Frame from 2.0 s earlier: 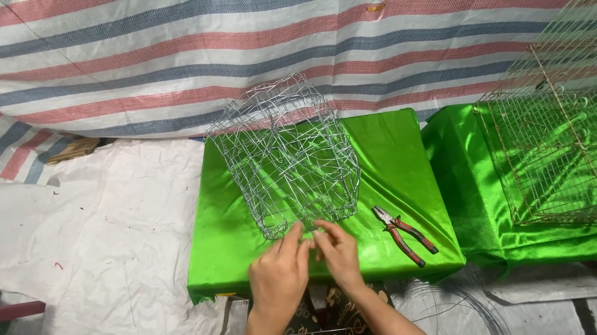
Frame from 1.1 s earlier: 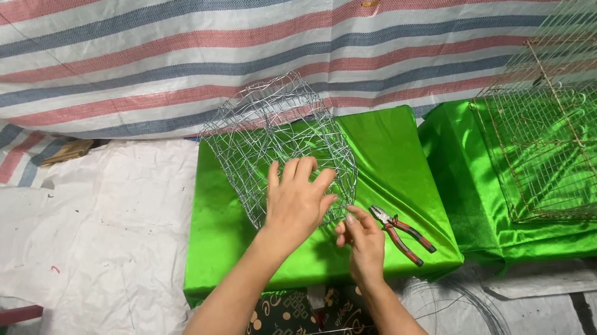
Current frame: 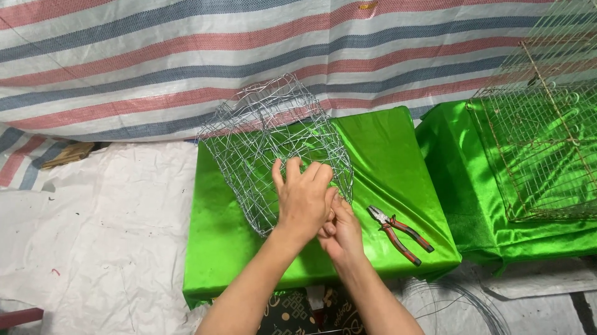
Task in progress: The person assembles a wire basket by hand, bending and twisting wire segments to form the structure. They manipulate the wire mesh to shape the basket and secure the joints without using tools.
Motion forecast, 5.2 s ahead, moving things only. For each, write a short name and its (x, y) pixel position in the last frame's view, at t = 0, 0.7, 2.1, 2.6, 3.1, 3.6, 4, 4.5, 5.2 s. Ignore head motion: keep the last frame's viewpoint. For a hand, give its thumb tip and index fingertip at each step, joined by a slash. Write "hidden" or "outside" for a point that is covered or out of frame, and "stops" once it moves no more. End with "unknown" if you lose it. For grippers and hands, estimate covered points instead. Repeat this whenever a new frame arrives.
silver wire basket: (280, 156) (281, 158) (284, 157) (284, 156) (287, 159) (286, 159) (292, 155) (295, 156) (292, 161)
left hand: (337, 186)/(326, 183) (240, 246)/(232, 235) (288, 227)/(281, 230) (284, 235)/(280, 224) (281, 228)/(281, 222) (275, 236)/(277, 224) (235, 237)/(238, 229) (279, 242)/(272, 238) (276, 238)/(263, 234)
right hand: (334, 192)/(334, 204) (332, 238)/(334, 225) (288, 225)/(278, 237) (284, 233)/(278, 229) (277, 227)/(275, 234) (278, 245)/(284, 225) (289, 243)/(293, 224) (296, 243)/(297, 225) (300, 257)/(295, 246)

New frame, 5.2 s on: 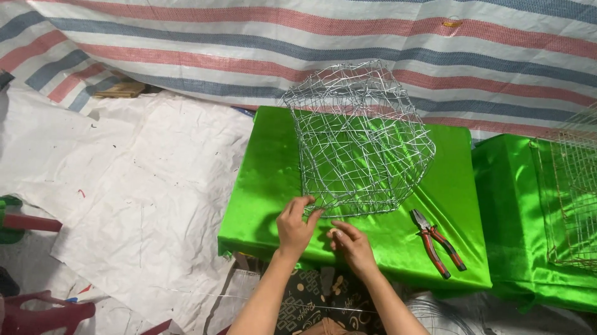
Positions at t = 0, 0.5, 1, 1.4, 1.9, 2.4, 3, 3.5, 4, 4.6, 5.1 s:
silver wire basket: (357, 141) (358, 137) (358, 137) (359, 134) (359, 133) (360, 134) (359, 136) (359, 136) (362, 127) stops
left hand: (321, 209)/(312, 201) (305, 201)/(288, 179) (321, 216)/(307, 205) (333, 211)/(320, 203) (339, 205)/(321, 185) (341, 204)/(326, 189) (303, 198)/(294, 185) (317, 219)/(309, 203) (329, 201)/(318, 194) (316, 204)/(331, 210) (319, 208)/(330, 211)
right hand: (335, 234)/(330, 224) (336, 234)/(331, 225) (336, 225)/(338, 211) (338, 209)/(328, 196) (334, 207)/(327, 214) (334, 207)/(327, 221) (340, 224)/(337, 213) (344, 228)/(342, 214) (348, 211)/(342, 205) (352, 210)/(348, 206) (344, 215)/(344, 217)

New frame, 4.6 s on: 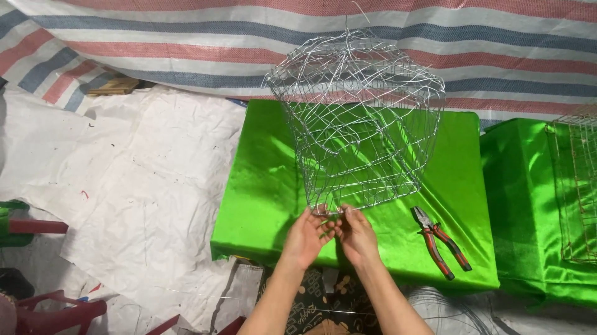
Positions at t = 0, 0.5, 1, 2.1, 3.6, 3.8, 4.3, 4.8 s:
silver wire basket: (355, 121) (355, 120) (356, 122) (355, 126) (350, 131) (354, 144) stops
left hand: (308, 207)/(324, 212) (311, 211)/(323, 214) (313, 211)/(322, 215) (310, 215)/(315, 218) (305, 220)/(311, 217) (309, 236)/(302, 224) (303, 245)/(292, 223) (368, 232)/(363, 201)
right hand: (348, 210)/(343, 206) (340, 215)/(339, 217) (332, 215)/(334, 219) (342, 215)/(340, 216) (345, 229)/(344, 216) (340, 259)/(340, 237) (353, 275)/(346, 265) (351, 238)/(357, 224)

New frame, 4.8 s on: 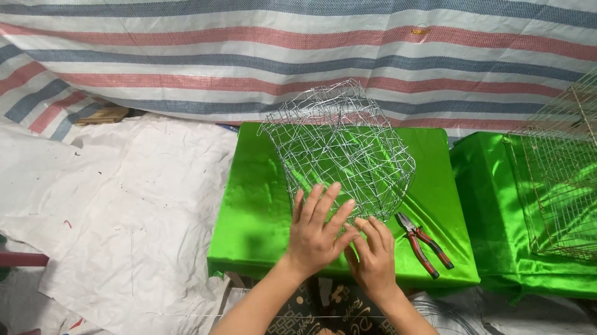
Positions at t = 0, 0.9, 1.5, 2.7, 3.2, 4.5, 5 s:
left hand: (359, 229)/(353, 200) (385, 212)/(374, 186) (378, 203)/(381, 167) (394, 200)/(404, 162) (395, 200)/(409, 161) (324, 246)/(302, 228) (357, 250)/(342, 224)
right hand: (343, 241)/(348, 227) (359, 212)/(339, 204) (366, 214)/(329, 216) (370, 231)/(375, 210) (353, 222)/(351, 211) (368, 244)/(383, 218) (345, 225)/(354, 206)

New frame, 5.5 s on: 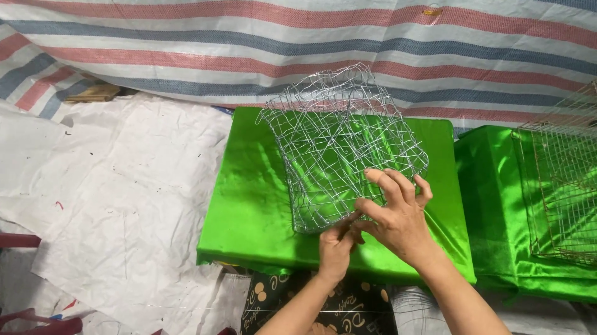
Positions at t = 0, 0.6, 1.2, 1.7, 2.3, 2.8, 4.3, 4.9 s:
left hand: (357, 228)/(361, 214) (359, 230)/(365, 235) (357, 220)/(362, 220) (355, 240)/(348, 224) (325, 229)/(320, 214) (368, 214)/(371, 168) (298, 255)/(296, 237) (292, 295)/(293, 286)
right hand: (353, 216)/(362, 209) (354, 227)/(367, 219) (355, 211)/(362, 215) (398, 216)/(404, 204) (355, 248)/(352, 238) (353, 246)/(353, 241) (355, 244)/(359, 236) (354, 243)/(358, 236)

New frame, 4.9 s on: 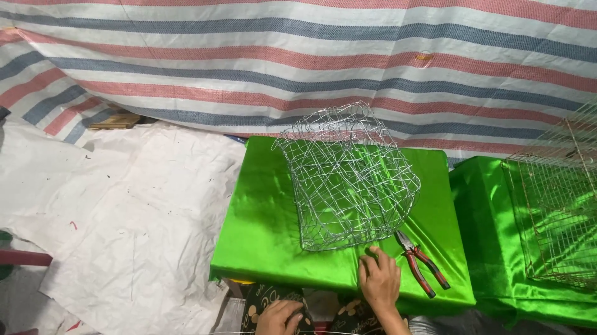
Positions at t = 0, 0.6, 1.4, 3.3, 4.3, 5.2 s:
left hand: (301, 312)/(302, 304) (312, 322)/(314, 315) (316, 316)/(318, 315) (322, 309)/(323, 299) (269, 153)/(268, 143) (290, 141)/(274, 132)
right hand: (360, 262)/(364, 256) (358, 264)/(362, 256) (356, 263)/(360, 256) (357, 264)/(360, 255) (422, 211)/(433, 194) (427, 215)/(425, 197)

